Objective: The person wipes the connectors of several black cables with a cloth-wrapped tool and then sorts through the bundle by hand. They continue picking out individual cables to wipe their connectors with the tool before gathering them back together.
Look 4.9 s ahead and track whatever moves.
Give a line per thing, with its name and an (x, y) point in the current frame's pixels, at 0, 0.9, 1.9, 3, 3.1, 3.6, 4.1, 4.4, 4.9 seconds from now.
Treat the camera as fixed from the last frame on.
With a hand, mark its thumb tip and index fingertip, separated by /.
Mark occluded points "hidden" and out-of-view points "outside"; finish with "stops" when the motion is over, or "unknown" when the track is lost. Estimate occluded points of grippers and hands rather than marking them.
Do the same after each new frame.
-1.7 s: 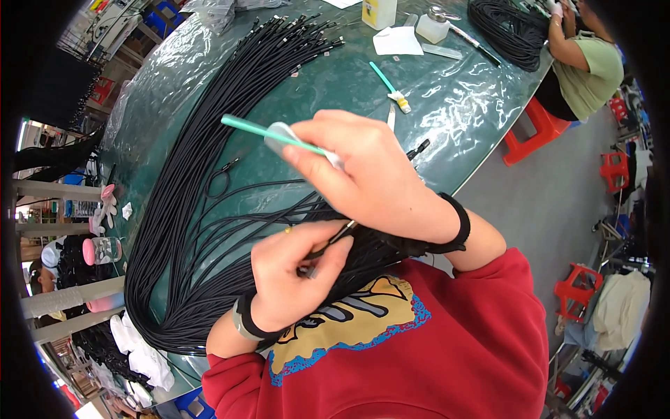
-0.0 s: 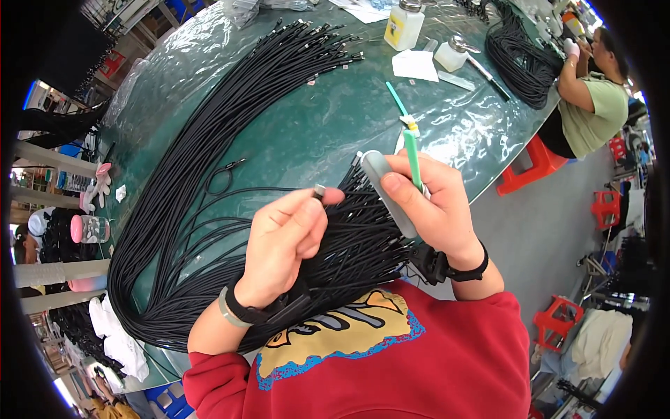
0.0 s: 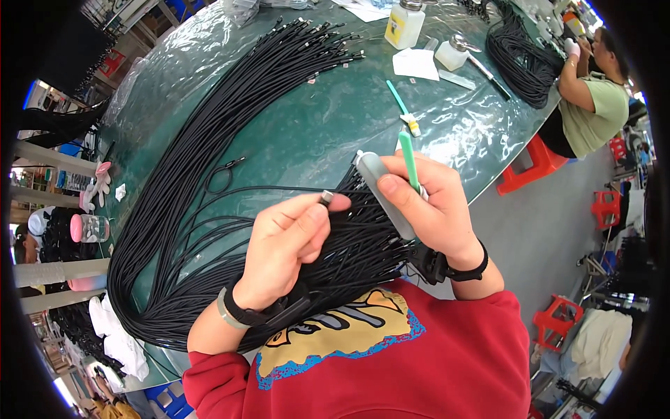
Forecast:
green cloth-wrapped brush: (410, 166) (333, 214) (378, 139) (324, 196) (327, 148) (329, 128) (370, 228) (454, 127) (345, 114)
flat gray file: (384, 195) (321, 198) (362, 179) (317, 182) (331, 186) (336, 172) (349, 199) hidden hidden
single black cable: (325, 201) (338, 232) (342, 241) (327, 237) (329, 236) (337, 231) (316, 193) (256, 183) (256, 183)
left hand: (317, 202)/(336, 199) (332, 240)/(351, 237) (341, 249)/(359, 247) (342, 250)/(338, 239) (334, 248)/(337, 237) (333, 242)/(334, 229) (323, 215)/(331, 203) (367, 211)/(357, 171) (199, 247)/(183, 226)
right hand: (386, 180)/(374, 167) (335, 208)/(326, 192) (354, 162)/(343, 147) (331, 199)/(321, 181) (330, 169)/(320, 154) (329, 157)/(330, 149) (363, 206)/(353, 185) (448, 139)/(451, 143) (359, 116)/(345, 104)

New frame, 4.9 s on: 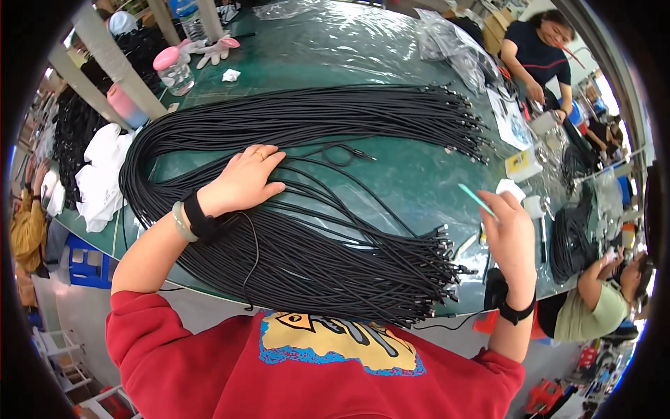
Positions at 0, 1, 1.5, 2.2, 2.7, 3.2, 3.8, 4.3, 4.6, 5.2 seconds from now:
green cloth-wrapped brush: (479, 202) (418, 102) (527, 153) (549, 172) (551, 186) (559, 178) (601, 193) (465, 145) (279, 129) (395, 60)
single black cable: (340, 173) (327, 148) (370, 165) (358, 155) (366, 152) (391, 163) (398, 171) (380, 187) (382, 106) (354, 114)
left hand: (281, 183)/(283, 155) (258, 206)/(259, 179) (131, 209)/(121, 196) (217, 302)/(222, 300) (239, 256)/(273, 257) (199, 152)/(199, 144) (265, 172)/(255, 177) (274, 164)/(262, 168) (269, 164)/(262, 169) (262, 164)/(250, 177)
right hand: (486, 211)/(485, 197) (440, 108)/(434, 97) (533, 164)/(536, 153) (552, 189)/(557, 179) (550, 201)/(554, 190) (557, 190)/(558, 183) (597, 198)/(600, 197) (596, 190)/(599, 169) (292, 142)/(301, 142) (393, 90)/(403, 103)

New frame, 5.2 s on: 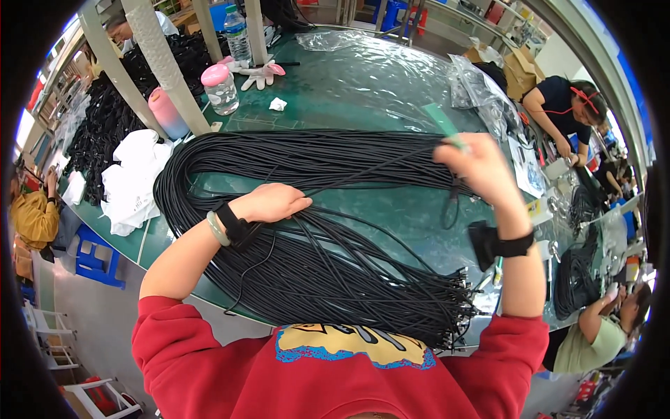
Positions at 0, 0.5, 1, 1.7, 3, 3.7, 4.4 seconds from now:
green cloth-wrapped brush: (445, 126) (567, 165) (588, 201) (567, 218) (555, 225) (562, 202) hidden
single black cable: (393, 160) (466, 174) (456, 199) (450, 217) (448, 219) (442, 202) (491, 198)
left hand: (309, 201)/(294, 211) (313, 198)/(296, 203) (317, 199)/(319, 196) (275, 170)/(279, 170) (248, 176)/(251, 183) (225, 207)/(235, 194) (292, 214)/(309, 196)
right hand: (441, 154)/(447, 164) (550, 177)/(546, 188) (562, 206)/(550, 210) (546, 231)/(538, 232) (538, 235)/(531, 236) (547, 213)/(541, 222) (620, 225)/(616, 215)

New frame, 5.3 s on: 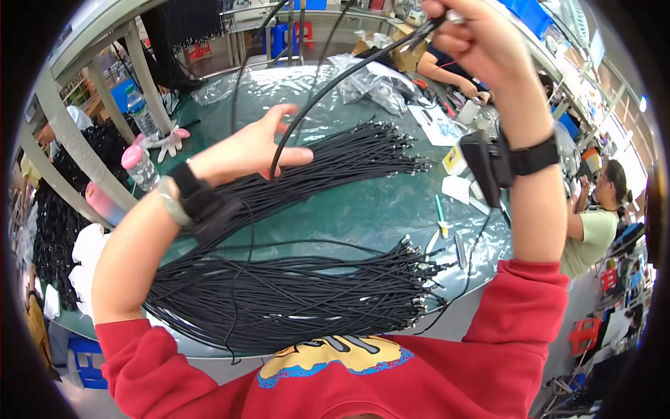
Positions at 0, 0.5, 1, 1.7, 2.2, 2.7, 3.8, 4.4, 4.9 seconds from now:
green cloth-wrapped brush: hidden (378, 47) (376, 73) (217, 257) (292, 214) (332, 187) (455, 190) (485, 129) (405, 156)
single black cable: (335, 82) (352, 73) (316, 87) (305, 85) stops
small bunch of black cables: hidden (219, 234) (219, 234) (211, 248) (257, 230) (286, 213) (385, 188) (417, 215) (425, 222)
left hand: (307, 155)/(292, 112) (170, 67)/(178, 75) (238, 202)/(242, 198) (203, 272)/(203, 265) (204, 284)/(204, 271) (225, 228)/(229, 213) (388, 199)/(389, 215) (415, 223)/(413, 240) (425, 230)/(426, 246)
right hand: outside (365, 57)/(361, 62) (361, 85)/(360, 87) (236, 245)/(229, 240) (312, 200)/(310, 198) (350, 178)/(348, 176) (456, 169)/(461, 148) (468, 150)/(450, 153) (418, 167)/(402, 181)

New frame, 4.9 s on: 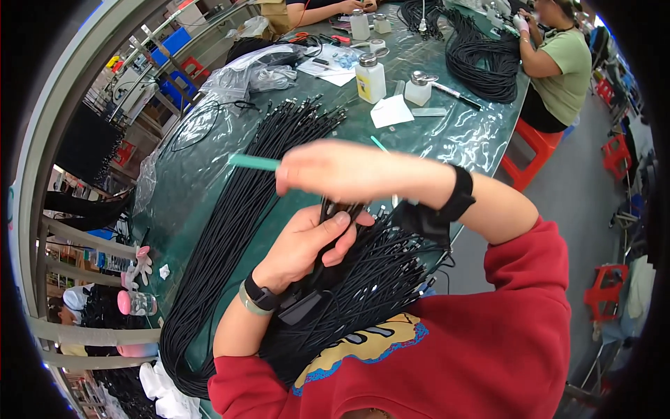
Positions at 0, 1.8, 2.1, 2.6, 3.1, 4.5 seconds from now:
green cloth-wrapped brush: (260, 163) (282, 158) (297, 172) (322, 196) stops
small bunch of black cables: (335, 212) (295, 201) (276, 206) (237, 208) (249, 211) (242, 210)
left hand: (348, 215)/(367, 225) (309, 209)/(336, 225) (297, 201)/(323, 200) (263, 211)/(281, 195) (298, 218)/(296, 202) (277, 207)/(289, 209)
right hand: (282, 162)/(289, 179) (288, 175)/(307, 191) (323, 187)/(331, 183) (309, 236)/(312, 237) (308, 243)/(309, 243) (304, 239)/(321, 245)

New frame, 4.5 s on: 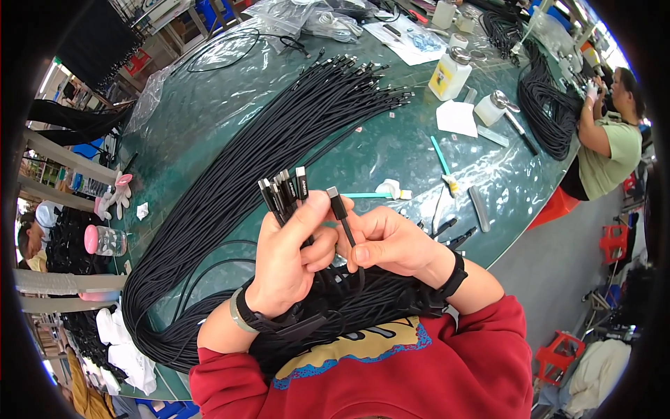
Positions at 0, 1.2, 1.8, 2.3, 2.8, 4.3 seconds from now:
small bunch of black cables: (286, 201) (278, 199) (312, 203) (283, 204) (285, 208) (288, 203)
left hand: (328, 201)/(341, 208) (309, 186)/(336, 202) (341, 193)/(360, 183) (348, 215)/(342, 187) (348, 221)/(339, 178) (346, 213)/(347, 187)
right hand: (350, 254)/(363, 262) (340, 259)/(367, 257) (348, 224)/(345, 225) (349, 243)/(349, 240) (349, 253)/(354, 254) (347, 246)/(353, 245)

